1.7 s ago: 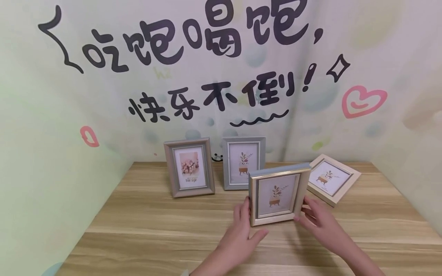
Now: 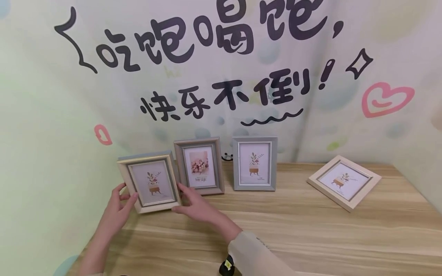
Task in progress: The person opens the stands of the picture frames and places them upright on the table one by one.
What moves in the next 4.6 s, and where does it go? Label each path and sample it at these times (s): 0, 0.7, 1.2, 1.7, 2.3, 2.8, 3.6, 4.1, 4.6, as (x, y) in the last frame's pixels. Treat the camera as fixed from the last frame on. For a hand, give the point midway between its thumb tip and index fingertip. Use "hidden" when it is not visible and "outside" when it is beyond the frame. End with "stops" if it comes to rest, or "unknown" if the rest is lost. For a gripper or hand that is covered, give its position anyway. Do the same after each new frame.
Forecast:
left hand: (130, 188) (130, 191) (128, 182) (180, 172) (253, 175) (296, 186) (313, 182) (316, 185) (317, 185)
right hand: (175, 194) (174, 196) (188, 189) (215, 180) (263, 180) (314, 184) (347, 198) (349, 200) (365, 199)

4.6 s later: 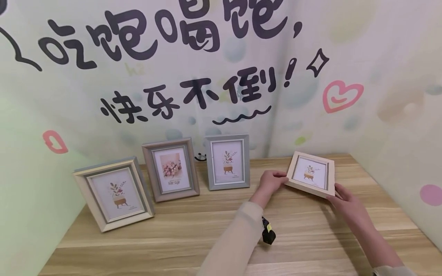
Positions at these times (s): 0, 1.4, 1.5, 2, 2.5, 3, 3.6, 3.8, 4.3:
beige picture frame with plant print: (311, 173) (299, 171) (299, 171) (300, 177) (290, 183) (287, 187) (290, 190) (291, 192) (296, 196)
left hand: (287, 178) (272, 186) (270, 187) (266, 193) (260, 198) (259, 202) (260, 205) (261, 207) (269, 219)
right hand: (328, 187) (317, 189) (315, 189) (311, 189) (304, 192) (313, 184) (284, 183) (284, 183) (289, 190)

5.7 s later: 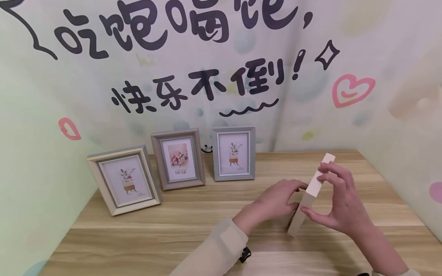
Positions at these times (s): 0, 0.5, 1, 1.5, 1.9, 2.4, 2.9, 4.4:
beige picture frame with plant print: (311, 193) (312, 193) (313, 193) (312, 193) (312, 193) (312, 193) (312, 191) (300, 150)
left hand: (304, 196) (299, 190) (298, 192) (288, 210) (288, 225) (291, 223) (290, 223) (269, 192)
right hand: (312, 192) (313, 191) (313, 192) (314, 192) (313, 192) (314, 191) (324, 179) (314, 160)

